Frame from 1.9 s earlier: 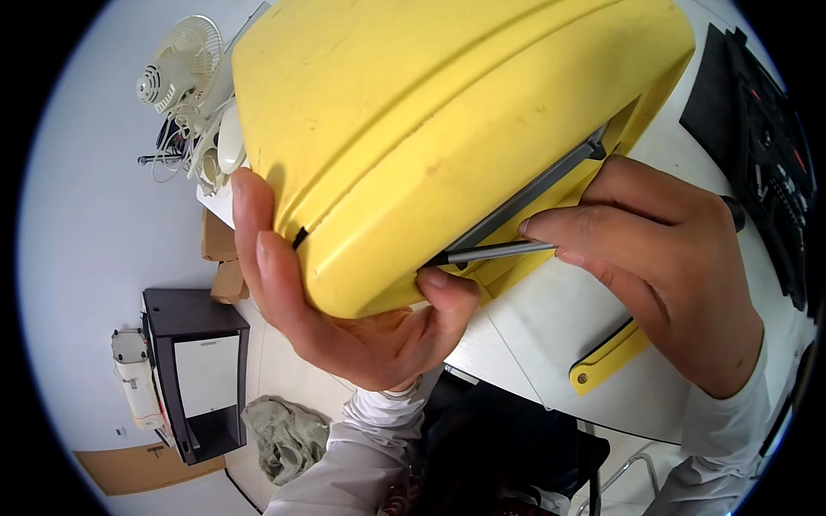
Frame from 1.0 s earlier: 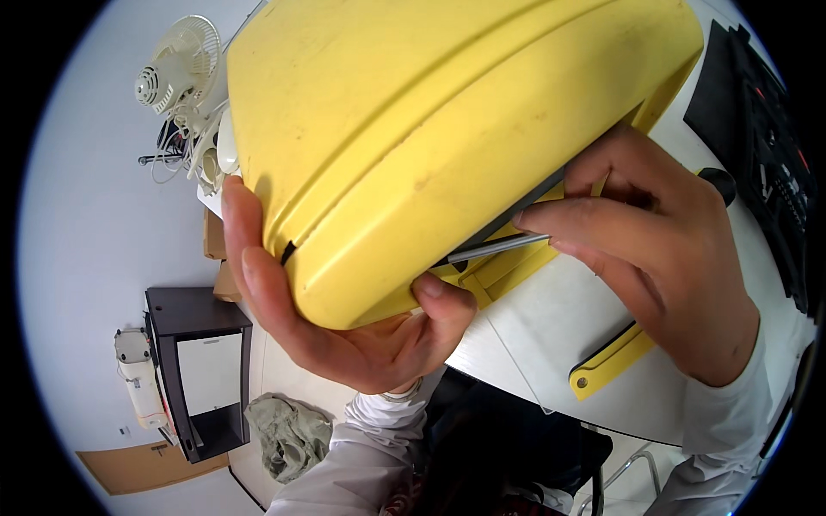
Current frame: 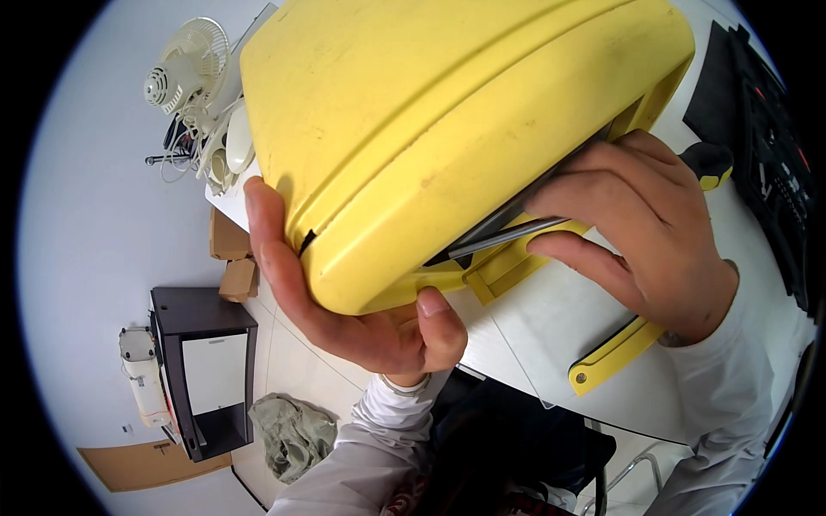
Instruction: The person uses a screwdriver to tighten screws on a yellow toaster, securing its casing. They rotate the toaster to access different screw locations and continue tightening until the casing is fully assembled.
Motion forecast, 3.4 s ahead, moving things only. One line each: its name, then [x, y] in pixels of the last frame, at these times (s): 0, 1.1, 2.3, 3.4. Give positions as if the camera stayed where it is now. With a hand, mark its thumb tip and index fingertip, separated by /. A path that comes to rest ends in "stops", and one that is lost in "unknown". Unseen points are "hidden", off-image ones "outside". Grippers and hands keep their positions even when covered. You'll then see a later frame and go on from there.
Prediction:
yellow toaster oven: [449, 129] [444, 123] [436, 116] [437, 115]
black and yellow screwdriver: [600, 206] [588, 190] stops
left hand: [449, 291]/[224, 236] [424, 294]/[232, 229] [412, 290]/[215, 228] [420, 275]/[218, 232]
right hand: [555, 243]/[544, 207] [531, 242]/[518, 214] [499, 248]/[486, 222] [481, 256]/[467, 227]

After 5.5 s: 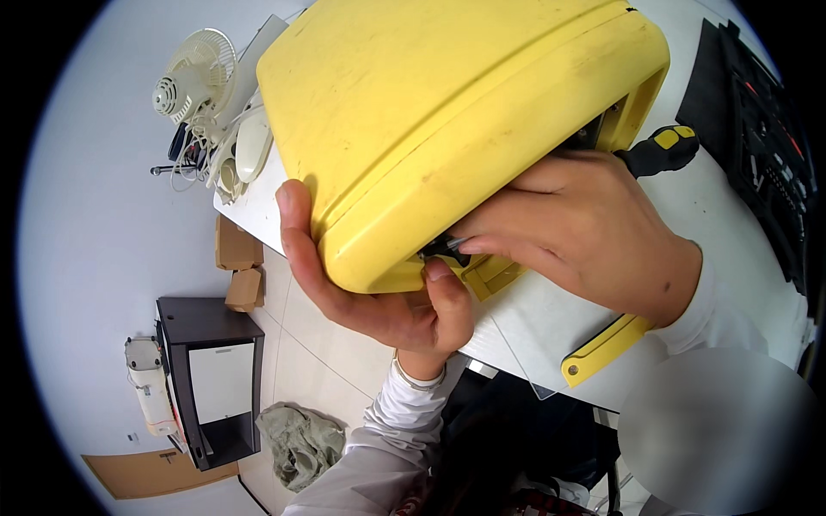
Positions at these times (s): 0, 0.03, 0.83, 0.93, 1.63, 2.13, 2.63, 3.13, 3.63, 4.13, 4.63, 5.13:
yellow toaster oven: [452, 124] [451, 124] [449, 123] [446, 125] [454, 127] [457, 129] [455, 148] [450, 147] [443, 146] [461, 133] [439, 152] [417, 147]
black and yellow screwdriver: [583, 186] [583, 186] [573, 207] [571, 216] [566, 222] [572, 218] [583, 220] [581, 219] [581, 219] [597, 223] [582, 240] [576, 272]
left hand: [437, 254]/[259, 229] [436, 254]/[259, 229] [446, 269]/[258, 226] [441, 286]/[257, 223] [400, 292]/[256, 224] [407, 295]/[257, 235] [416, 319]/[258, 259] [393, 318]/[248, 272] [385, 306]/[232, 260] [398, 295]/[233, 255] [336, 266]/[224, 246] [314, 249]/[206, 225]
right hand: [487, 248]/[470, 223] [486, 248]/[470, 223] [489, 254]/[470, 216] [479, 262]/[463, 219] [461, 255]/[450, 226] [469, 254]/[454, 223] [457, 279]/[448, 221] [451, 263]/[441, 207] [448, 269]/[430, 226] [488, 265]/[490, 240] [461, 310]/[470, 298] [455, 329]/[464, 324]

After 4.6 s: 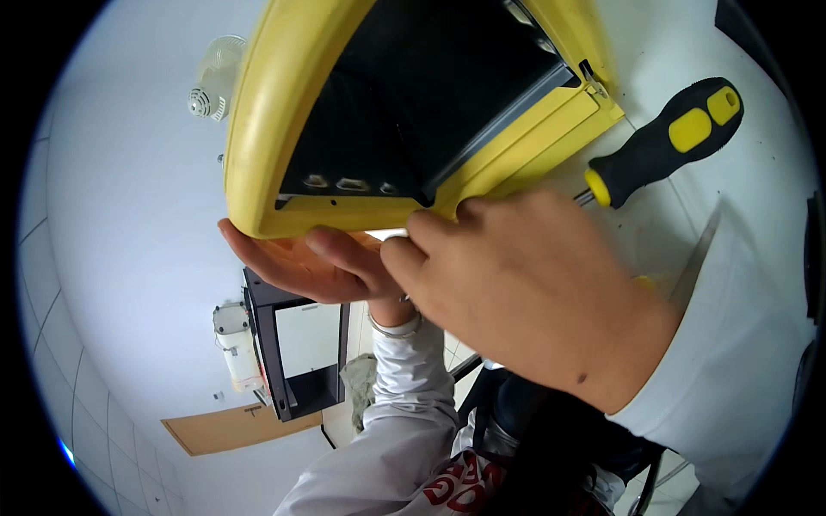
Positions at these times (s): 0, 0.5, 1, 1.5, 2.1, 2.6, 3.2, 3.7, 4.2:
yellow toaster oven: [407, 103] [394, 102] [393, 107] [395, 113] [388, 116] [392, 105] [315, 52] [303, 61] [306, 66]
black and yellow screwdriver: [600, 187] [599, 228] [597, 236] [603, 242] [608, 241] [605, 224] [594, 211] [740, 261] [785, 126]
left hand: [303, 233]/[222, 228] [291, 220]/[212, 214] [274, 227]/[210, 207] [254, 248]/[209, 205] [252, 249]/[209, 203] [245, 226]/[208, 175] [313, 184]/[278, 126] [336, 151]/[268, 120] [347, 102]/[287, 68]
right hand: [446, 271]/[452, 258] [447, 290]/[452, 287] [448, 285]/[452, 278] [451, 289]/[456, 278] [448, 288]/[453, 278] [448, 281]/[454, 269] [506, 258]/[477, 248] [513, 154]/[511, 123] [675, 44]/[684, 33]

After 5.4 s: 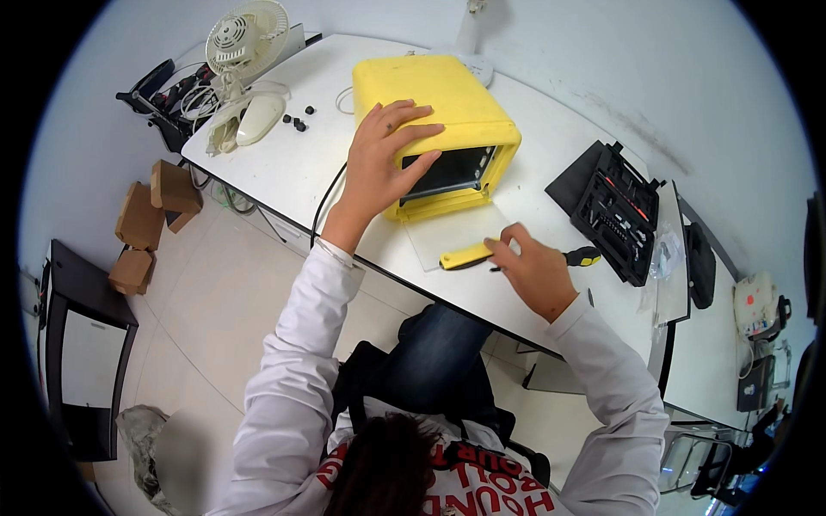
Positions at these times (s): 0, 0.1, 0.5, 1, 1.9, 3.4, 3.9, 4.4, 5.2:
yellow toaster oven: [436, 132] [436, 133] [433, 133] [435, 132] [433, 130] [460, 149] [458, 147] [466, 148] [471, 158]
black and yellow screwdriver: [555, 262] [561, 251] hidden hidden [545, 234] hidden hidden [575, 255] [586, 254]
left hand: [433, 151]/[437, 129] [432, 150]/[436, 128] [423, 147]/[436, 128] [423, 147]/[436, 128] [420, 202]/[384, 165] [416, 145]/[376, 119] [417, 148]/[375, 124] [384, 153]/[382, 134] [428, 266]/[416, 213]
right hand: [503, 263]/[492, 247] [502, 240]/[499, 226] [487, 164]/[489, 154] [479, 170]/[493, 158] [492, 182]/[520, 138] [511, 197]/[530, 198] [515, 193]/[532, 195] [536, 192]/[550, 186] [580, 173]/[573, 170]

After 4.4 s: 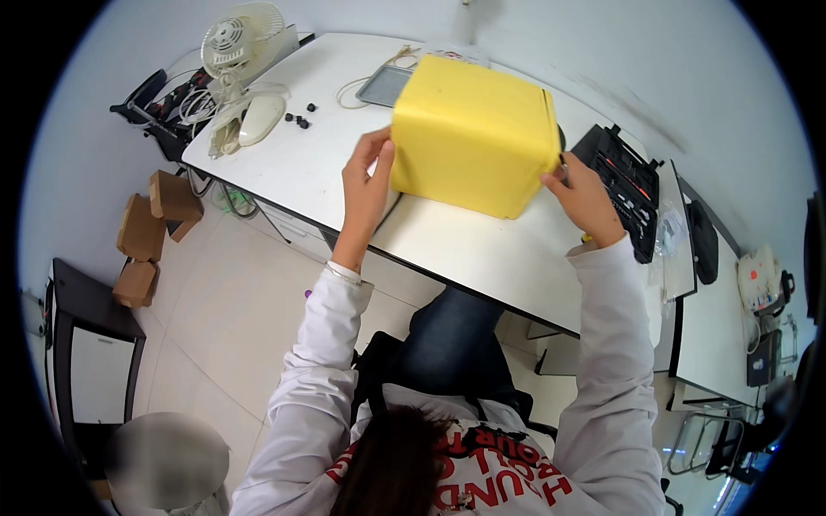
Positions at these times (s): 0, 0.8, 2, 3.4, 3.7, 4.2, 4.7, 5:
black and yellow screwdriver: [585, 235] [594, 234] [571, 211] [589, 262] [581, 292] [543, 304] [533, 332] [525, 345]
small black rubber foot: [299, 120] [299, 120] [299, 120] [305, 125] [329, 137] [435, 199] [490, 266] [511, 297]
left hand: [394, 144]/[390, 126] [445, 251]/[431, 200] [470, 257]/[453, 212] [315, 128]/[304, 122] [312, 120]/[309, 120] [404, 185]/[443, 178] [462, 256]/[496, 247] [502, 303]/[511, 285]
right hand: [544, 175]/[556, 170] [583, 156]/[576, 153] [553, 117]/[558, 116] [644, 185]/[607, 174] [647, 234]/[594, 233] [581, 256]/[526, 264] [508, 304]/[523, 275] [501, 319]/[515, 296]

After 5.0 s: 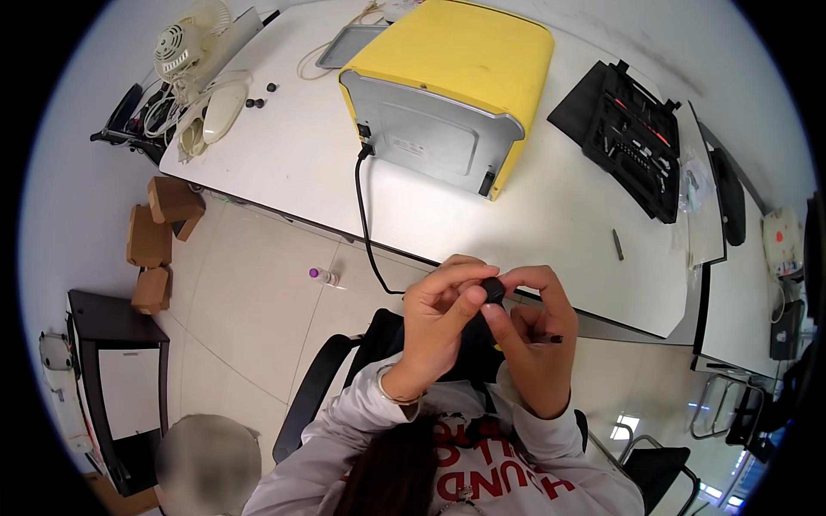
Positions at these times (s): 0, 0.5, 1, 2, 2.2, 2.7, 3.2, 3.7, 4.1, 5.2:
black and yellow screwdriver: [516, 343] [506, 360] [482, 368] [495, 352] [493, 353] [492, 359] [495, 358] [495, 349] [494, 348] [490, 344]
small black rubber foot: [492, 290] [489, 305] [441, 289] [419, 292] [422, 296] [438, 308] [444, 310] [445, 301] [441, 298] [441, 294]
left hand: [482, 296]/[496, 270] [478, 315]/[488, 289] [430, 296]/[439, 287] [415, 300]/[419, 270] [420, 305]/[421, 272] [419, 309]/[434, 287] [424, 312]/[431, 282] [426, 298]/[434, 292] [424, 294]/[430, 290] [420, 291]/[429, 282]
right hand: [486, 312]/[502, 282] [492, 314]/[493, 298] [473, 341]/[468, 337] [514, 381]/[492, 345] [511, 385]/[489, 349] [506, 386]/[487, 349] [508, 384]/[489, 347] [506, 375]/[490, 340] [505, 372]/[489, 338] [505, 366]/[485, 336]

